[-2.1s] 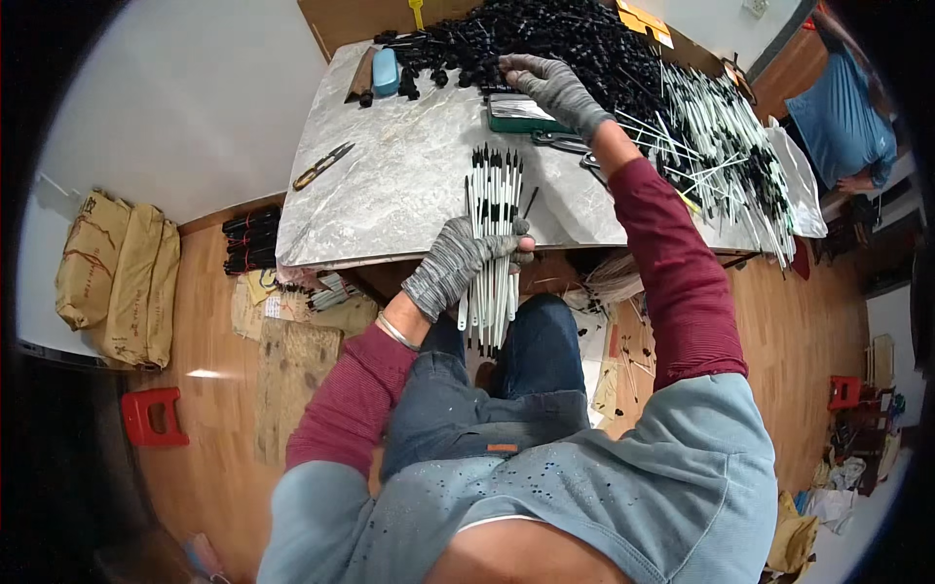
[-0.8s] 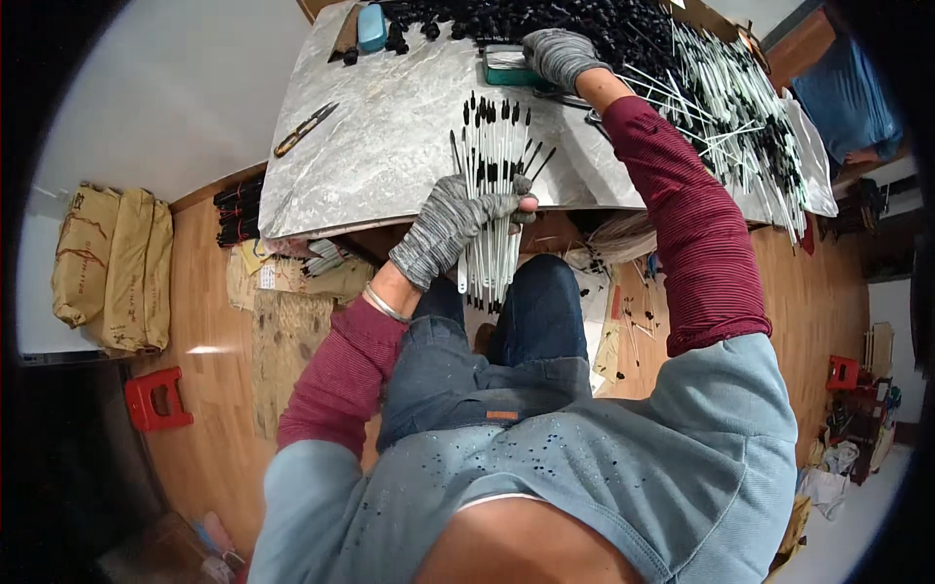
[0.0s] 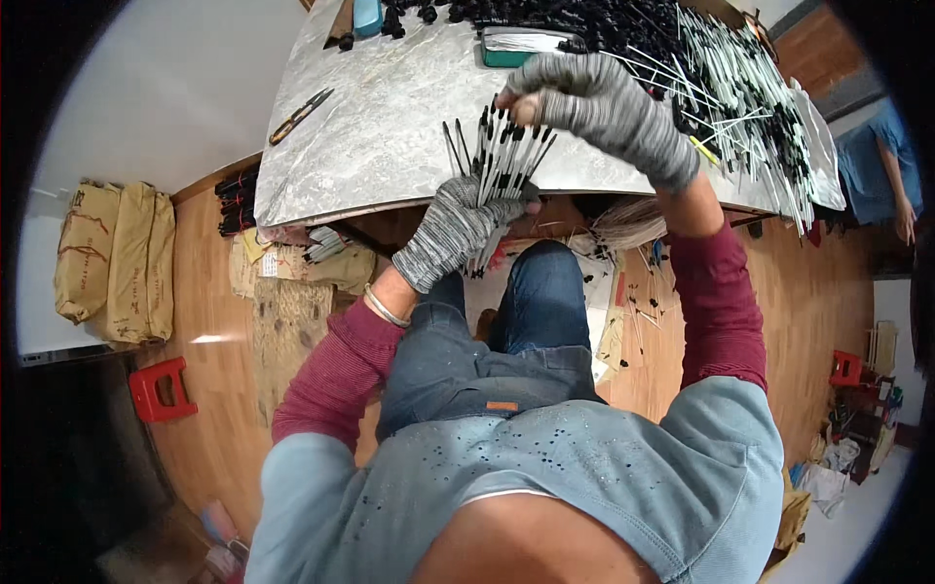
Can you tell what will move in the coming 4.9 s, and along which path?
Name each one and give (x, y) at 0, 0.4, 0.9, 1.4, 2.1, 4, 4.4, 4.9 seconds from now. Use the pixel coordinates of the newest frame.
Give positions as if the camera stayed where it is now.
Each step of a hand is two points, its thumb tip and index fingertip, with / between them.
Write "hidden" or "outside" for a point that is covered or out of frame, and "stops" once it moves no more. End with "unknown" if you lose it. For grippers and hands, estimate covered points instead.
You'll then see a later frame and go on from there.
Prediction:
bundle of white umbrella ribs with black tips: (494, 182) (502, 179) (507, 181) (518, 171) (481, 168) (534, 113) (605, 153) (541, 156)
left hand: (529, 210)/(536, 201) (540, 213)/(540, 198) (538, 222)/(534, 204) (531, 236)/(541, 222) (498, 223)/(515, 201) (546, 62)/(562, 64) (639, 133)/(632, 122) (566, 122)/(575, 122)
right hand: (542, 115)/(520, 103) (562, 151)/(556, 129) (568, 148)/(566, 133) (590, 47)/(575, 46) (673, 47)/(649, 50) (767, 200)/(754, 201) (661, 112)/(648, 112) (607, 67)/(596, 70)

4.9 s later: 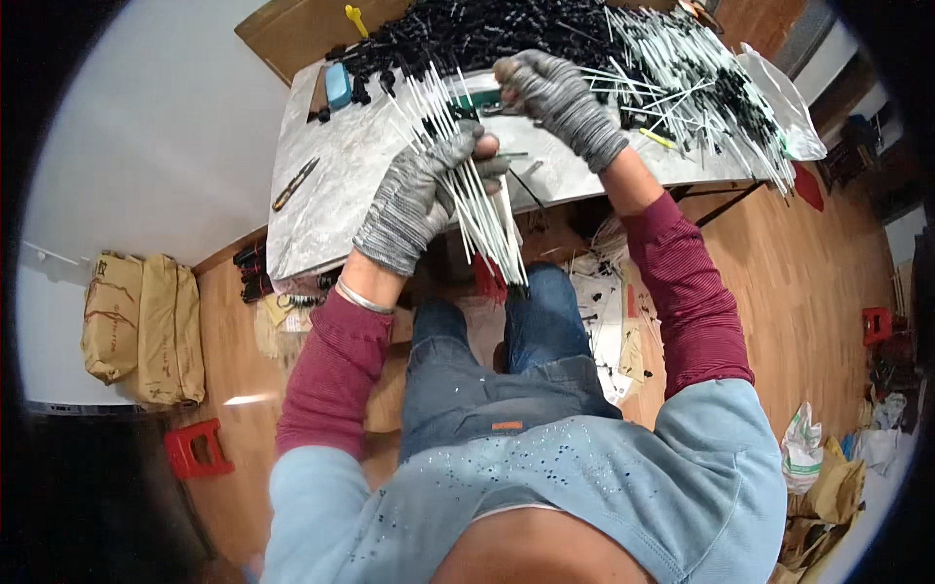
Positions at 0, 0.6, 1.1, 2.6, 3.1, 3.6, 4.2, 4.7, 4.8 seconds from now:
bundle of white umbrella ribs with black tips: (465, 178) (444, 140) (433, 150) (455, 206) stops
left hand: (473, 145)/(489, 143) (443, 122)/(463, 99) (429, 123)/(444, 106) (482, 206)/(488, 193) (484, 214)/(490, 199) stops
right hand: (505, 90)/(504, 95) (550, 174)/(488, 167) (502, 225)/(449, 237) (476, 82)/(473, 78) (481, 75)/(482, 70) (517, 132)/(507, 120) (510, 134)/(497, 120) stops

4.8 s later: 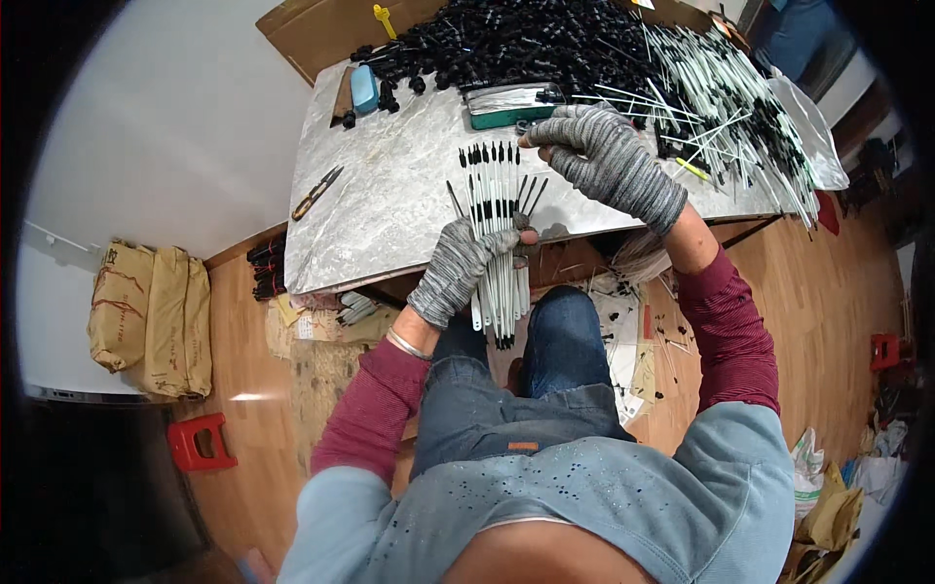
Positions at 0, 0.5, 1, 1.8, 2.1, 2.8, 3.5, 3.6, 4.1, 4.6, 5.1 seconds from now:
left hand: (522, 253)/(525, 236) (523, 252)/(524, 233) (526, 255)/(527, 237) (527, 256)/(528, 241) (523, 252)/(524, 234) (522, 253)/(525, 238) (530, 256)/(532, 245) (530, 254)/(532, 242) (530, 249)/(535, 245) (529, 262)/(534, 253) (525, 264)/(530, 253)
right hand: (558, 160)/(543, 145) (547, 159)/(534, 147) (536, 152)/(522, 143) (518, 164)/(503, 149) (527, 162)/(510, 148) (530, 163)/(504, 148) (517, 163)/(502, 146) (518, 162)/(503, 143) (518, 160)/(501, 146) (514, 167)/(498, 150) (494, 188)/(486, 156)

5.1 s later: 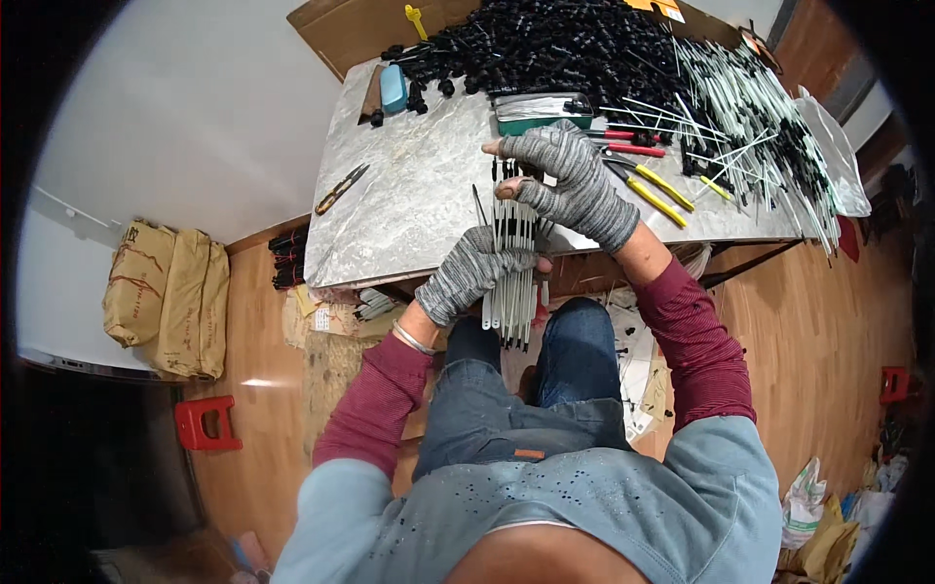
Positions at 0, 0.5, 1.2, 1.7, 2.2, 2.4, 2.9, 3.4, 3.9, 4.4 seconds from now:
right hand: (516, 198)/(510, 165) (498, 204)/(499, 169) (535, 111)/(538, 101) (536, 55)/(538, 52) (583, 165)/(582, 161) (555, 93)/(558, 88) (547, 95)/(551, 93) (581, 194)/(586, 182) (577, 195)/(584, 180) (572, 191)/(579, 175)

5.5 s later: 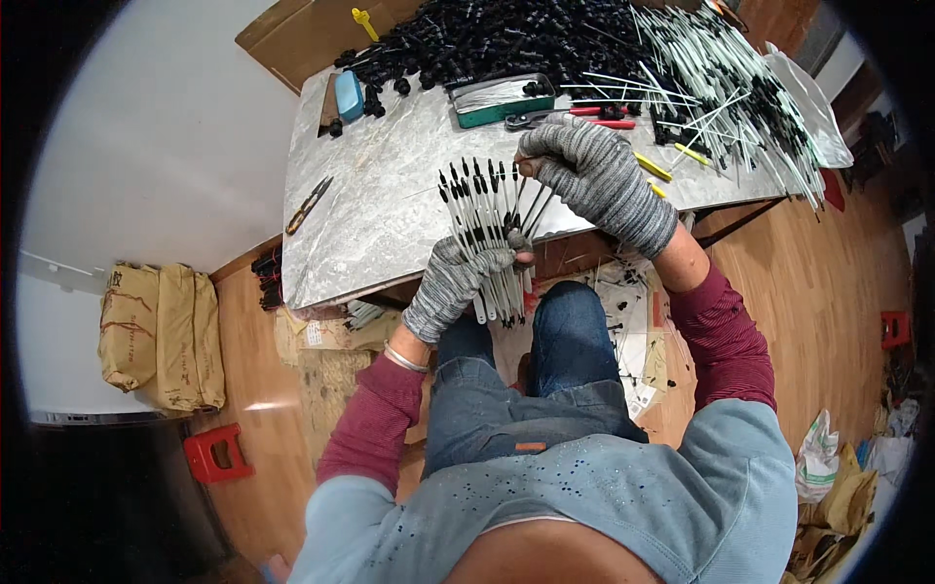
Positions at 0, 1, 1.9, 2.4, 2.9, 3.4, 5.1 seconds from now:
thin metal wire: hidden (470, 184) (460, 190) (458, 192) (464, 196) (457, 189) (451, 188)
right hand: (542, 175)/(542, 156) (523, 174)/(520, 160) (506, 183)/(502, 167) (507, 180)/(503, 167) (503, 186)/(500, 170) (509, 190)/(497, 169) (501, 189)/(494, 167)

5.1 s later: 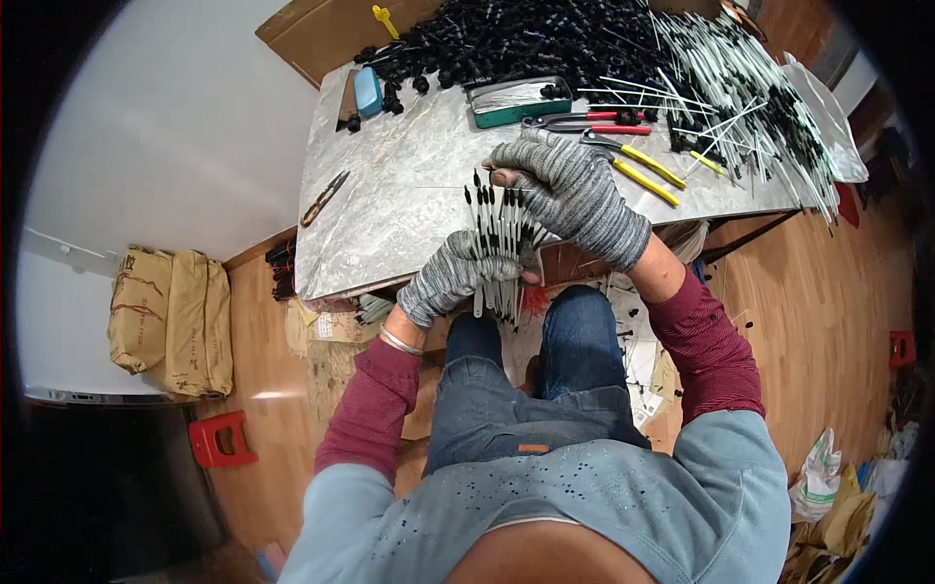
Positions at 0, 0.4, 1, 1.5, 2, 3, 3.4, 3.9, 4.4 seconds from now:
bundle of white umbrella ribs with black tips: (500, 248) (498, 252) (500, 257) (509, 244) (517, 243) (488, 267) (480, 271) (484, 238) (485, 258)
thin metal wire: (465, 187) (460, 188) (461, 191) (485, 175) (484, 187) (483, 208) (477, 280) (517, 234) (514, 261)
left hand: (524, 279)/(534, 254) (527, 287)/(541, 257) (528, 298)/(546, 264) (539, 277)/(549, 265) (547, 268)/(553, 261) (520, 299)/(525, 293) (509, 299)/(479, 271) (521, 289)/(520, 258) (523, 303)/(511, 269)
right hand: (513, 189)/(507, 167) (511, 190)/(500, 171) (505, 192)/(502, 173) (567, 170)/(568, 160) (564, 187)/(566, 172) (459, 243)/(440, 202) (450, 214)/(435, 178) (485, 147)/(484, 137) (481, 193)/(471, 167)

